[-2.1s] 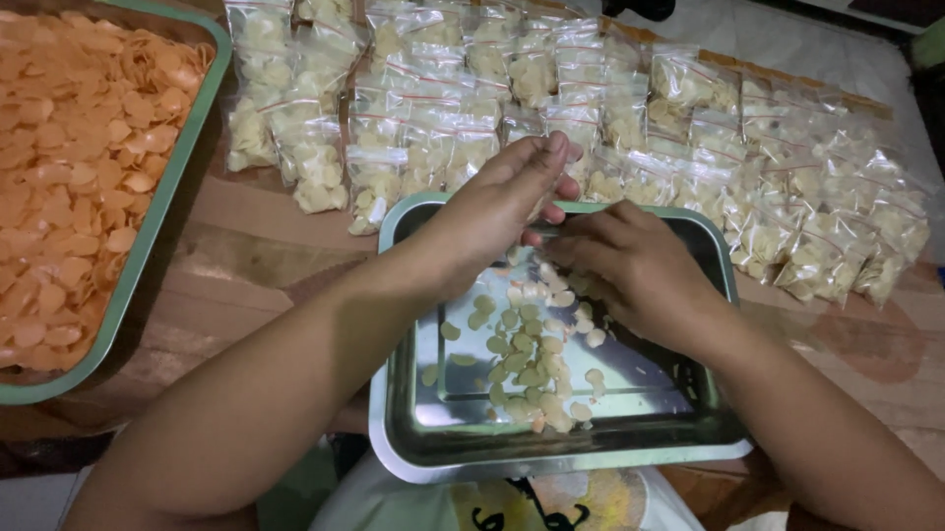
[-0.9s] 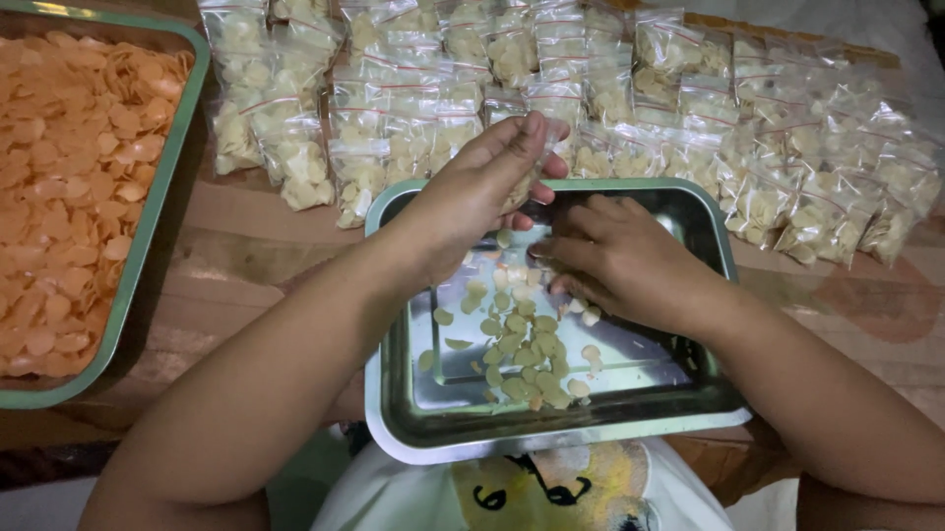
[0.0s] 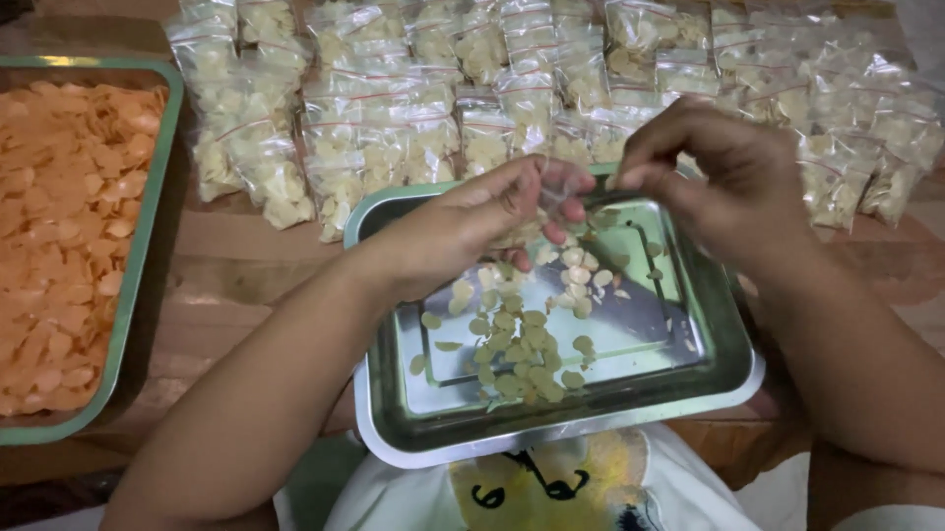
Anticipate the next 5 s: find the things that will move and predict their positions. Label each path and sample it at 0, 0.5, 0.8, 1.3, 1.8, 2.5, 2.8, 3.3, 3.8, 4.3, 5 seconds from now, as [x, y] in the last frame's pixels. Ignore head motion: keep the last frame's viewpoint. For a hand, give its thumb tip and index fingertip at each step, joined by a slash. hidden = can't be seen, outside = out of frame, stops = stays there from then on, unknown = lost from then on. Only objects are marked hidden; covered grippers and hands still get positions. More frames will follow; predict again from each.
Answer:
small zip bag of pale chips: [532, 218] [554, 240] [553, 236] [541, 219] [501, 200] [539, 236] [536, 243] [539, 241] [534, 237] [527, 253] [523, 250]
left hand: [539, 184]/[586, 192] [557, 226]/[581, 242] [553, 232]/[590, 226] [541, 213]/[580, 207] [516, 148]/[554, 153] [550, 220]/[582, 227] [548, 218]/[586, 223] [547, 221]/[577, 235] [547, 216]/[572, 236] [548, 230]/[581, 241] [537, 215]/[590, 236]
right hand: [622, 173]/[632, 172] [580, 220]/[584, 213] [581, 186]/[588, 175] [596, 165]/[577, 160] [574, 287]/[555, 265] [608, 168]/[619, 167] [578, 208]/[579, 200] [584, 188]/[576, 181] [598, 188]/[596, 188] [599, 225]/[572, 240] [573, 223]/[564, 213]

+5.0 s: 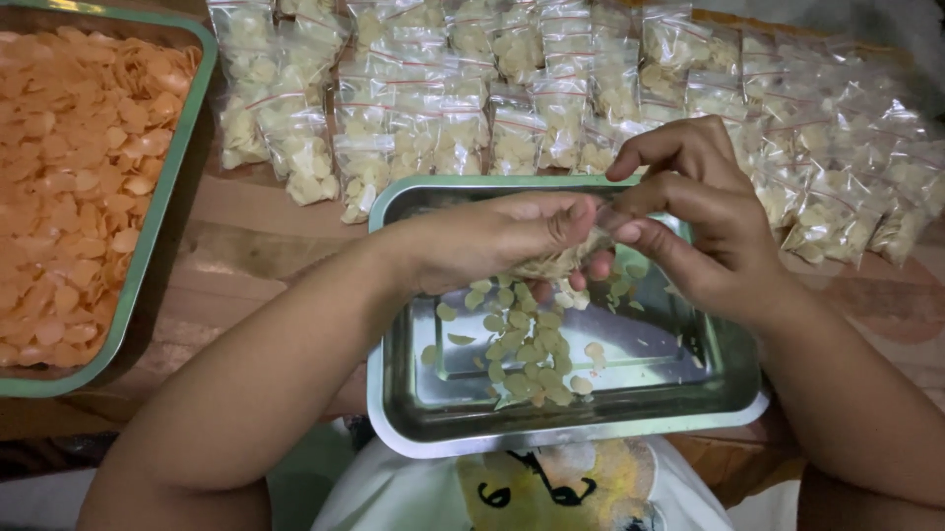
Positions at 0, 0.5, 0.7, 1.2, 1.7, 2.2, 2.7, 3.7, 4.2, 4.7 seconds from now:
small zip bag of pale chips: [564, 251] [529, 192] [533, 205] [546, 215] [560, 251] [545, 207] [547, 210] [563, 245] [566, 250] [558, 257]
left hand: [594, 216]/[629, 245] [549, 120]/[594, 158] [561, 141]/[594, 176] [572, 164]/[603, 186] [592, 227]/[611, 237] [572, 164]/[595, 184] [574, 169]/[596, 190] [594, 212]/[616, 215] [593, 231]/[618, 227] [586, 229]/[600, 252]
right hand: [619, 230]/[608, 219] [591, 302]/[559, 255] [579, 305]/[552, 261] [584, 296]/[579, 292] [607, 210]/[613, 209] [610, 277]/[594, 248] [595, 266]/[590, 256] [612, 238]/[611, 211] [605, 244]/[583, 239] [597, 255]/[592, 240]

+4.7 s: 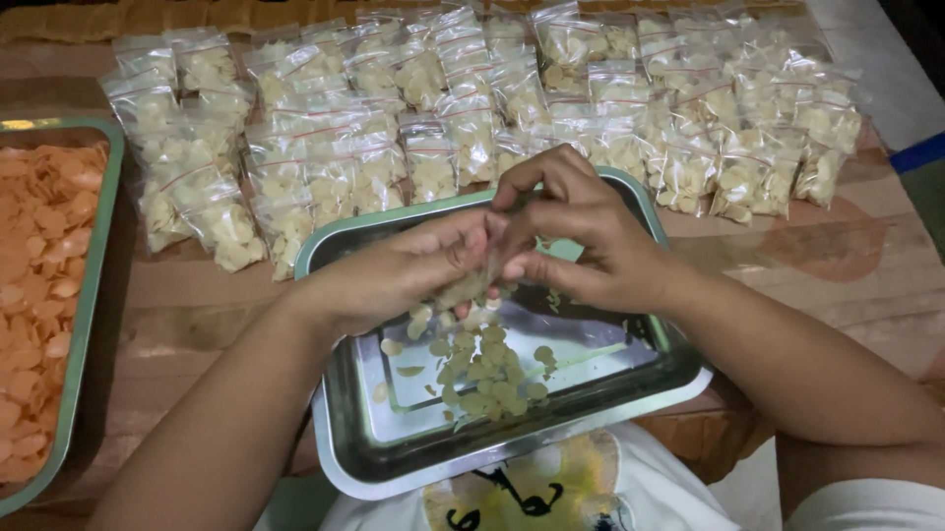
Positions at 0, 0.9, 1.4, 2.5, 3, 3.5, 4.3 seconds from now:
small zip bag of pale chips: [472, 277] [580, 52] hidden hidden hidden hidden [538, 59]
small zip bag of pale chips: hidden hidden hidden hidden [459, 55] [431, 64] [486, 251]
left hand: [488, 248]/[517, 262] [419, 143]/[436, 143] [328, 106]/[340, 103] [285, 85]/[299, 77] [289, 86]/[298, 80] [326, 105]/[355, 90] [475, 213]/[542, 219]
right hand: [505, 269]/[502, 254] [613, 20]/[584, 31] [481, 42]/[424, 8] [452, 34]/[411, 27] [434, 18]/[429, 27] outside/[440, 13] [527, 211]/[536, 188]

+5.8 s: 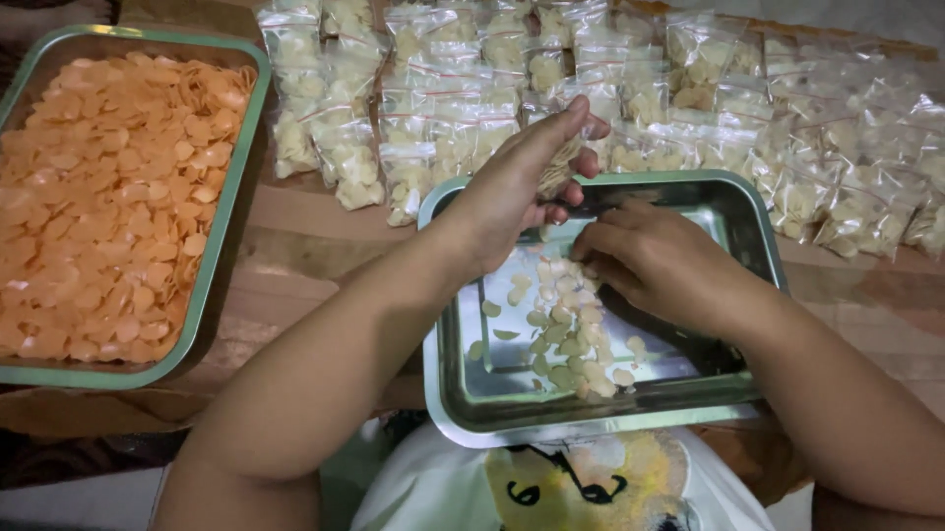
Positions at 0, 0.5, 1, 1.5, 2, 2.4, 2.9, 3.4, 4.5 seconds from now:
small zip bag of pale chips: [558, 165] [558, 164] [559, 163] [553, 158] [552, 155] [551, 150] [589, 181] [620, 217] [563, 153]
left hand: [579, 109]/[610, 128] [578, 107]/[609, 129] [580, 106]/[612, 127] [569, 98]/[603, 122] [561, 96]/[598, 117] [561, 96]/[599, 115] [606, 143]/[645, 163] [640, 196]/[659, 215] [567, 102]/[609, 125]
right hand: [591, 271]/[579, 260] [592, 263]/[543, 250] [604, 261]/[559, 245] [567, 308]/[521, 288] [532, 300]/[547, 254] [549, 289]/[554, 272] [662, 183]/[684, 179] [670, 182]/[682, 175] [559, 324]/[553, 315]

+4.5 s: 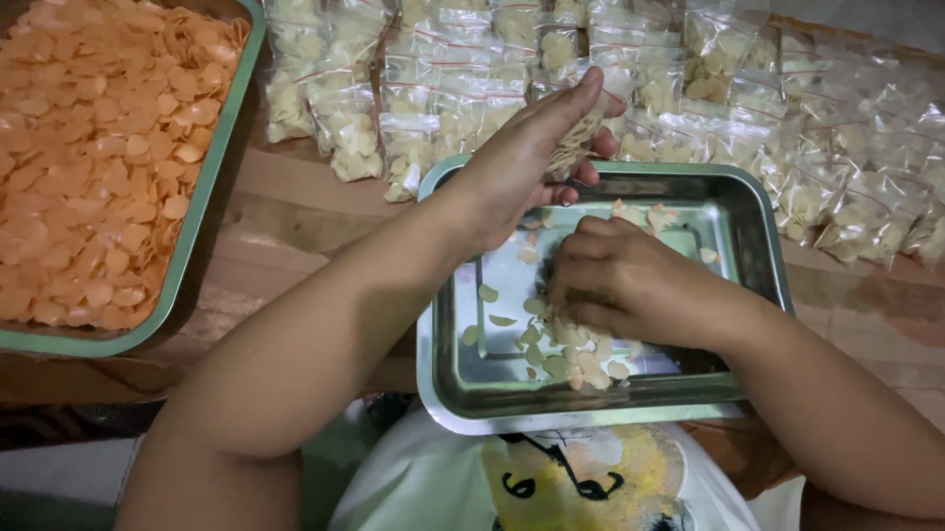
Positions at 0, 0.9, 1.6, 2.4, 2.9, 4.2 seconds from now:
small zip bag of pale chips: [579, 136] [568, 128] [570, 125] [599, 164] [620, 185] [602, 190]
left hand: [591, 79]/[627, 109] [582, 73]/[617, 102] [580, 70]/[613, 97] [619, 117]/[650, 137] [644, 161]/[660, 167] [642, 148]/[657, 149]
right hand: [559, 314]/[554, 304] [529, 265]/[527, 246] [542, 251]/[515, 237] [695, 121]/[709, 138] [677, 140]/[668, 139] [647, 177]/[648, 168]

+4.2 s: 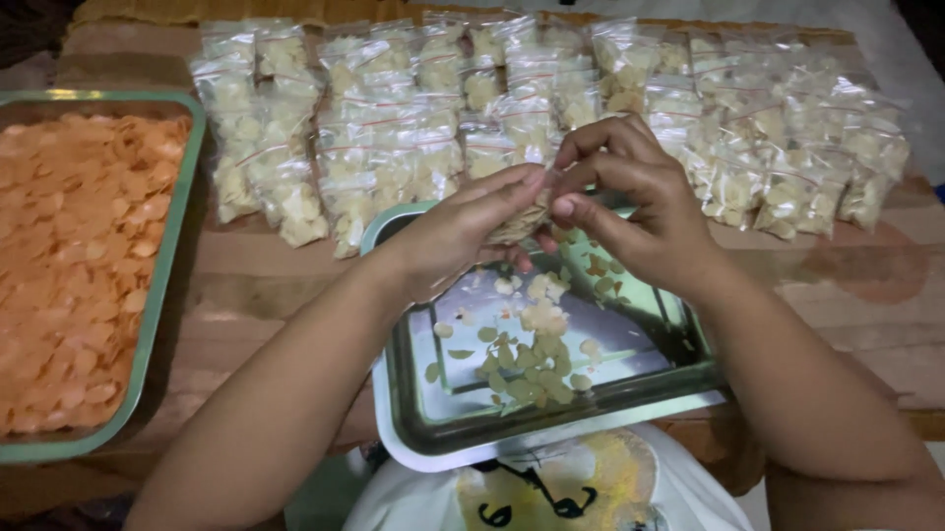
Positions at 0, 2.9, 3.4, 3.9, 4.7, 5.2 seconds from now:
small zip bag of pale chips: [349, 65] [349, 65] [338, 59] [454, 74] [560, 260] [556, 265]
left hand: [539, 182]/[569, 173] [327, 48]/[329, 29] [329, 21]/[312, 37] [463, 51]/[468, 8] [571, 239]/[565, 243] [564, 233]/[552, 244]

